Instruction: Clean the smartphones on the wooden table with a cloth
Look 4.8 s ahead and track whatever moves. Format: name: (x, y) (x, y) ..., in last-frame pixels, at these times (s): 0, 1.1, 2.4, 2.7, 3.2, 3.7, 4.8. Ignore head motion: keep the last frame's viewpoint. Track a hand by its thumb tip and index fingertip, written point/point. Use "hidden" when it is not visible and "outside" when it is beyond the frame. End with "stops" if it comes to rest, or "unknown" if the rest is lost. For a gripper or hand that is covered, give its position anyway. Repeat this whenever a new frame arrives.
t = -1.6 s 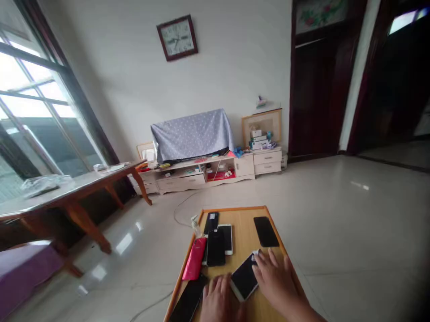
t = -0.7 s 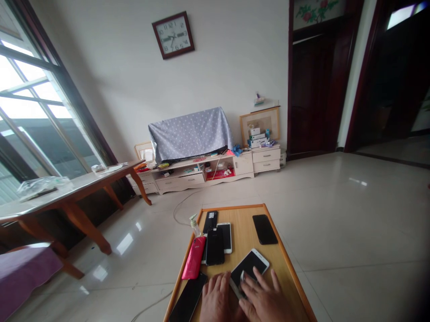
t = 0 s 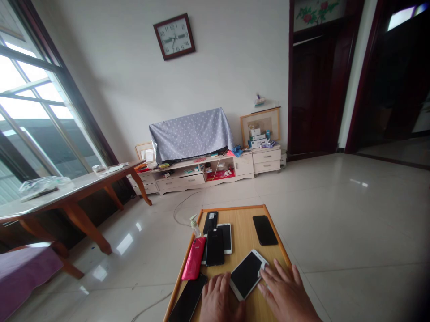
small white cleaning cloth: (261, 270) (259, 267) (243, 277) (252, 263) (239, 275) (233, 279) (230, 271)
right hand: (259, 285)/(257, 270) (257, 278)/(255, 269) (241, 301)/(238, 283) (249, 280)/(248, 268) (238, 297)/(234, 281) (228, 304)/(224, 285) (229, 292)/(222, 279)

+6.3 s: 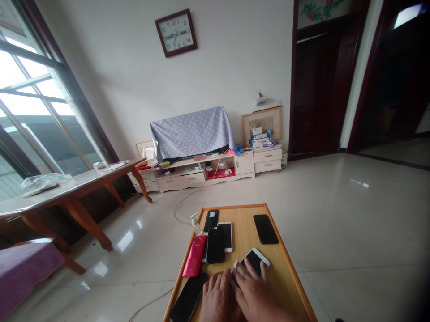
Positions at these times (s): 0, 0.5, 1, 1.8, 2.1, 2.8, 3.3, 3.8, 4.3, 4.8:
small white cleaning cloth: (235, 267) (242, 264) (251, 258) (239, 279) (259, 260) (253, 272) (258, 265) (261, 259) (262, 258) (271, 261)
left hand: (238, 301)/(230, 271) (238, 301)/(231, 272) (240, 301)/(231, 272) (237, 303)/(232, 273) (240, 302)/(231, 273) (240, 300)/(232, 272) (240, 301)/(233, 273) (240, 299)/(233, 272) (241, 299)/(233, 272) (245, 300)/(238, 275)
right hand: (236, 285)/(230, 270) (241, 282)/(237, 268) (249, 274)/(247, 260) (239, 305)/(233, 287) (256, 274)/(254, 264) (251, 294)/(247, 276) (256, 281)/(253, 267) (258, 274)/(256, 261) (263, 270)/(260, 258) (272, 269)/(267, 263)

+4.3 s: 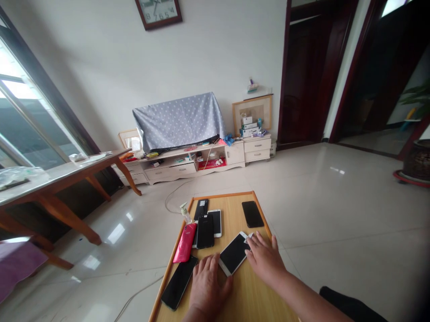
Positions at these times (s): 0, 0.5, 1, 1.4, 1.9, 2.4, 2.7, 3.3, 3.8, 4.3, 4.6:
white and gold smartphone: (234, 253) (239, 253) (242, 256) (244, 257) (239, 244) (240, 257) (235, 255) (237, 261) (242, 267) (236, 264) (231, 261)
small white cleaning cloth: (247, 241) (255, 243) (257, 244) (257, 243) (259, 238) (259, 240) (256, 243) (249, 250) (238, 255) (240, 249) (234, 257)
left hand: (227, 278)/(220, 255) (230, 278)/(225, 257) (236, 281)/(229, 261) (241, 281)/(233, 263) (229, 258)/(228, 259) (226, 252)/(226, 263) (233, 260)/(220, 254) (234, 282)/(224, 254) (240, 261)/(239, 263) (233, 264)/(230, 255) (223, 277)/(221, 260)
right hand: (248, 250)/(245, 240) (255, 249)/(251, 244) (261, 245)/(258, 248) (262, 245)/(257, 246) (263, 235)/(256, 232) (263, 233)/(256, 227) (260, 234)/(254, 231) (251, 239)/(246, 238) (242, 249)/(240, 252) (248, 249)/(239, 250) (238, 261)/(231, 252)

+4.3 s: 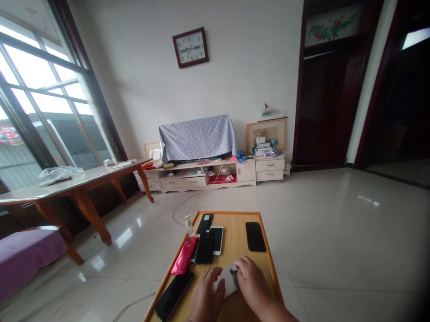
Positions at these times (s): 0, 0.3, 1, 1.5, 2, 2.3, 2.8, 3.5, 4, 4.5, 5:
white and gold smartphone: (228, 282) (225, 280) (224, 277) (220, 285) (220, 285) (220, 284) (215, 286) (219, 284) (219, 285) (222, 282) (228, 281)
small white cleaning cloth: (234, 268) (228, 276) (213, 286) (206, 296) (205, 300) (202, 283) (215, 275) hidden hidden (209, 291) (215, 295)
left hand: (225, 281)/(224, 272) (215, 294)/(215, 277) (211, 302)/(210, 277) (207, 307)/(205, 277) (205, 308)/(203, 273) (207, 309)/(205, 275) (208, 309)/(206, 275) (207, 306)/(205, 277) (207, 306)/(205, 277) (207, 302)/(207, 278) (213, 298)/(212, 280)
right hand: (242, 270)/(233, 270) (231, 281)/(226, 271) (215, 295)/(210, 285) (207, 303)/(204, 292) (205, 310)/(200, 299) (202, 293)/(198, 283) (212, 283)/(213, 273) (204, 297)/(207, 286) (202, 297)/(203, 285) (210, 296)/(211, 282) (215, 298)/(218, 281)

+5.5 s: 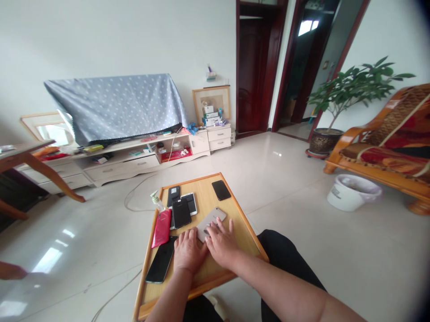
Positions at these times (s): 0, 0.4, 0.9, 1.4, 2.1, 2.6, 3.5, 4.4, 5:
small white cleaning cloth: (207, 233) (218, 215) (217, 219) (222, 218) (210, 231) (206, 237) (207, 224) (210, 215) (206, 216)
right hand: (208, 236)/(207, 227) (217, 222)/(216, 215) (216, 227)/(216, 217) (219, 226)/(223, 214) (209, 240)/(210, 225) (206, 243)/(205, 229) (205, 230)/(206, 219) (206, 221)/(206, 215) (201, 222)/(201, 220)

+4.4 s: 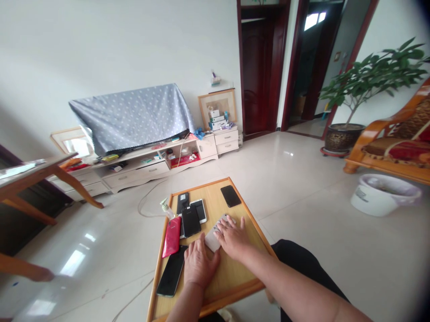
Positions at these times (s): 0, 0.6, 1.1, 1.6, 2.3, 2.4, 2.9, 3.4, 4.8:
small white cleaning cloth: (219, 224) (215, 227) (211, 228) (207, 233) (216, 222) (212, 226) (219, 226) (222, 229) (225, 225)
right hand: (215, 232)/(216, 225) (211, 233)/(210, 230) (209, 229)/(208, 227) (207, 236)/(204, 232) (214, 222)/(215, 216) (212, 229)/(212, 221) (217, 235)/(216, 225) (220, 237)/(219, 226) (224, 231)/(224, 223)

